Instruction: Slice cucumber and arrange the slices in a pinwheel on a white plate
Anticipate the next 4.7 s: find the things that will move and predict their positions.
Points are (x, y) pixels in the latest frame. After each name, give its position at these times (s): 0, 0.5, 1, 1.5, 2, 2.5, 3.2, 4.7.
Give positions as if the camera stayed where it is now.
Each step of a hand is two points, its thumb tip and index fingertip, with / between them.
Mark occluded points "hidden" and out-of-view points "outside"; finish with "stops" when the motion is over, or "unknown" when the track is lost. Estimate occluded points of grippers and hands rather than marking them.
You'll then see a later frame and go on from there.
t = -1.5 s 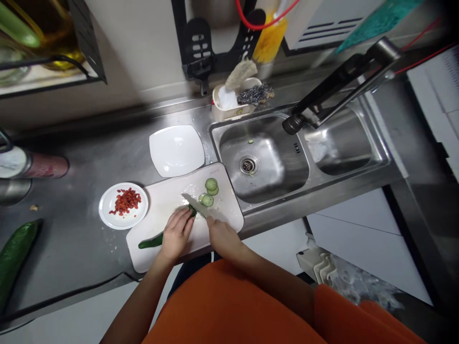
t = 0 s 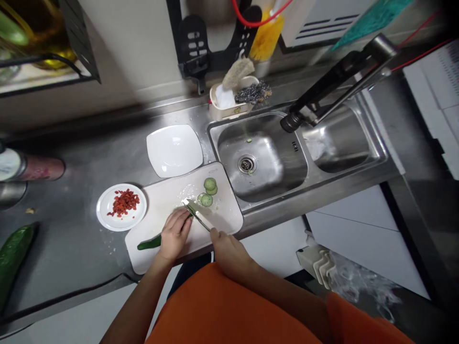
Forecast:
kitchen knife: (202, 219) (199, 216) (197, 212) (200, 211) (211, 205) (216, 200) (214, 205) (206, 213)
partly cut cucumber: (164, 235) (163, 235) (163, 235) (164, 235) (127, 258) (122, 255) (124, 251) (124, 251)
cucumber slice: hidden (192, 207) (194, 206) (197, 203) (205, 205) (214, 208) (194, 214) (186, 210)
left hand: (189, 219)/(191, 213) (190, 219)/(192, 212) (190, 219)/(192, 212) (186, 225)/(189, 212) (147, 241)/(146, 224) (147, 235)/(135, 223) (193, 219)/(189, 216) (184, 216)/(184, 206)
right hand: (222, 244)/(214, 240) (217, 237)/(210, 233) (212, 230)/(206, 227) (215, 226)/(210, 223) (227, 218)/(226, 217) (230, 215)/(231, 211) (227, 219)/(226, 214) (221, 227)/(217, 222)

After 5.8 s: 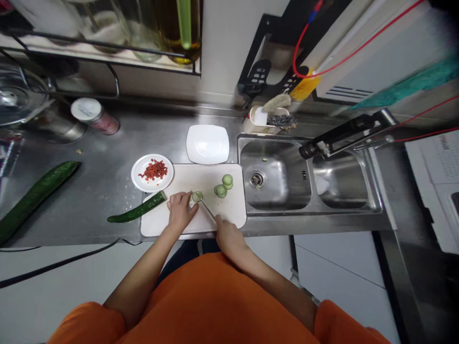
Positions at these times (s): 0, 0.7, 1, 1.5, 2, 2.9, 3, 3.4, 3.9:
kitchen knife: (210, 212) (209, 212) (207, 213) (212, 221) (217, 220) (222, 217) stops
cucumber slice: (196, 197) (198, 196) (199, 196) (198, 196) (199, 197) (178, 186) stops
cucumber slice: hidden hidden hidden hidden hidden (220, 189) (220, 189) (220, 191) (209, 188)
left hand: (196, 203)/(192, 193) (196, 203)/(193, 196) (196, 202)/(193, 197) (195, 202)/(192, 195) (195, 197)/(196, 194) (203, 188)/(202, 182) (213, 190)/(210, 183) (216, 192)/(216, 189) (205, 188)/(206, 187)
right hand: (224, 228)/(217, 223) (223, 228)/(215, 223) (222, 228)/(214, 225) (227, 242)/(218, 234) (235, 243)/(225, 235) (239, 238)/(230, 232) (241, 238)/(231, 232) (242, 239)/(232, 233) (240, 234)/(233, 231)

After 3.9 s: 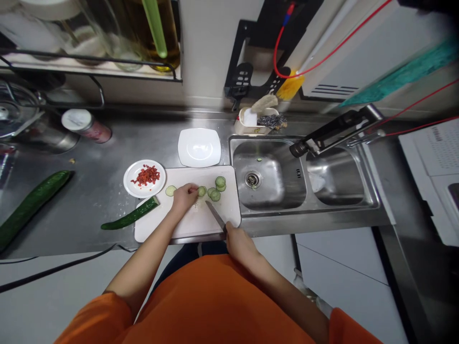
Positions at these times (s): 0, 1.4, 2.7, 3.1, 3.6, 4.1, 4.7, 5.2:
kitchen knife: (218, 218) (210, 213) (205, 215) (210, 220) (210, 219) (212, 221) (212, 221) (212, 215)
cucumber slice: (202, 191) (193, 198) (193, 197) (193, 199) (171, 190) stops
cucumber slice: hidden hidden hidden (213, 192) (213, 192) (213, 192) (212, 192) (192, 196)
left hand: (198, 191)/(199, 190) (191, 202)/(191, 195) (192, 201)/(191, 195) (188, 199)/(189, 201) (165, 191)/(165, 191) (206, 192)/(206, 184) (209, 191)/(210, 190) (190, 199)/(191, 195)
right hand: (233, 236)/(227, 233) (224, 230)/(217, 224) (219, 234)/(212, 228) (228, 241)/(218, 235) (227, 238)/(219, 234) (230, 239)/(220, 234) (230, 240)/(221, 235) (229, 235)/(221, 229)

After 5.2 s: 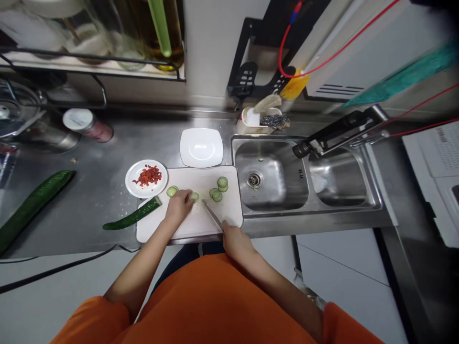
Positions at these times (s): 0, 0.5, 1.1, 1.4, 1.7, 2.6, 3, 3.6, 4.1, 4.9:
kitchen knife: (214, 216) (205, 210) (203, 211) (206, 214) (211, 221) (212, 220) (216, 222) (216, 221) (212, 214) (206, 208)
cucumber slice: (194, 196) (194, 198) (194, 197) (195, 197) (195, 198) (180, 193) (173, 191) stops
cucumber slice: (214, 192) (214, 192) (214, 192) (214, 192) (214, 192) (214, 192) (215, 193) (211, 196) (195, 195) (196, 196)
left hand: (192, 199)/(193, 195) (192, 201)/(192, 195) (192, 201)/(192, 195) (192, 201)/(192, 195) (192, 199)/(192, 197) (189, 191)/(191, 188) (213, 198)/(217, 192) (205, 196)/(208, 195) (192, 199)/(192, 193) (193, 200)/(193, 193)
right hand: (231, 235)/(223, 230) (218, 228)/(213, 223) (216, 228)/(211, 223) (220, 234)/(213, 226) (229, 242)/(220, 236) (231, 239)/(221, 234) (235, 243)/(225, 237) (236, 242)/(226, 236) (226, 231)/(218, 224) (219, 223)/(213, 220)

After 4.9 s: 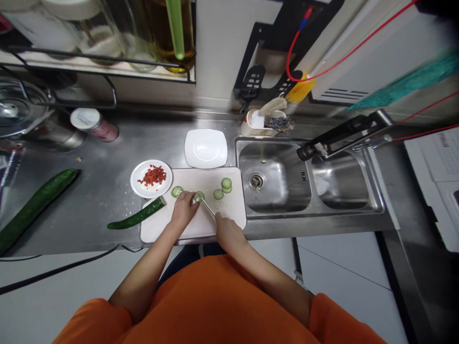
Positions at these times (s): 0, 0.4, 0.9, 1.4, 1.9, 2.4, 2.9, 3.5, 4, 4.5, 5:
kitchen knife: (210, 209) (209, 209) (217, 219) (217, 219) (225, 222) (225, 222) (224, 218) (213, 208) (212, 208) (218, 217) (223, 217)
cucumber slice: (199, 197) (199, 196) (200, 198) (179, 191) stops
cucumber slice: (218, 194) (218, 194) (218, 194) (218, 194) (220, 194) (220, 196) (203, 194) stops
left hand: (197, 201)/(197, 193) (197, 201)/(197, 194) (197, 199)/(196, 197) (172, 191)/(173, 191) (215, 195)/(216, 192) (214, 195)/(216, 194) (197, 194)/(199, 195) stops
right hand: (223, 224)/(217, 221) (222, 224)/(215, 220) (235, 241)/(226, 235) (235, 240)/(226, 234) (244, 243)/(234, 237) (244, 241)/(234, 236) (242, 239)/(233, 234) (226, 224)/(219, 221) (225, 224)/(218, 220) (235, 239)/(226, 233) (241, 240)/(231, 234)

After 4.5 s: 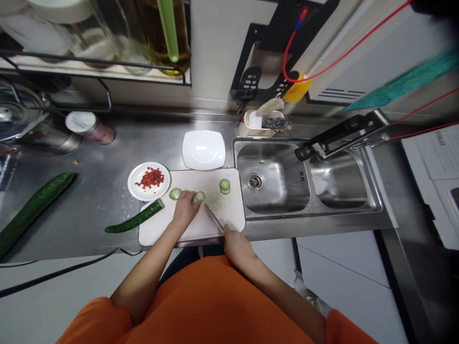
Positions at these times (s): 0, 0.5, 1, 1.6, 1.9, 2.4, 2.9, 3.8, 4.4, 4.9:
kitchen knife: (217, 219) (222, 219) (222, 216) (221, 216) (222, 218) (223, 218) (222, 216) (212, 212) (209, 208) (208, 208)
cucumber slice: (200, 197) (201, 196) (191, 195) (181, 194) (175, 194) stops
cucumber slice: (224, 184) (224, 184) (224, 184) (224, 184) (224, 184) (222, 185) (200, 189) (201, 195) stops
left hand: (198, 200)/(197, 193) (197, 197)/(199, 195) (186, 194)/(188, 197) (181, 187)/(181, 183) (221, 186)/(219, 181) (221, 184)/(221, 183) (199, 190)/(199, 183) (197, 200)/(196, 197) stops
right hand: (233, 240)/(224, 235) (239, 241)/(230, 235) (236, 237)/(230, 232) (239, 237)/(230, 232) (239, 237)/(230, 231) (239, 237)/(230, 231) (238, 236)/(230, 231) (225, 228)/(218, 221) (222, 226)/(216, 218) (218, 226)/(214, 215)

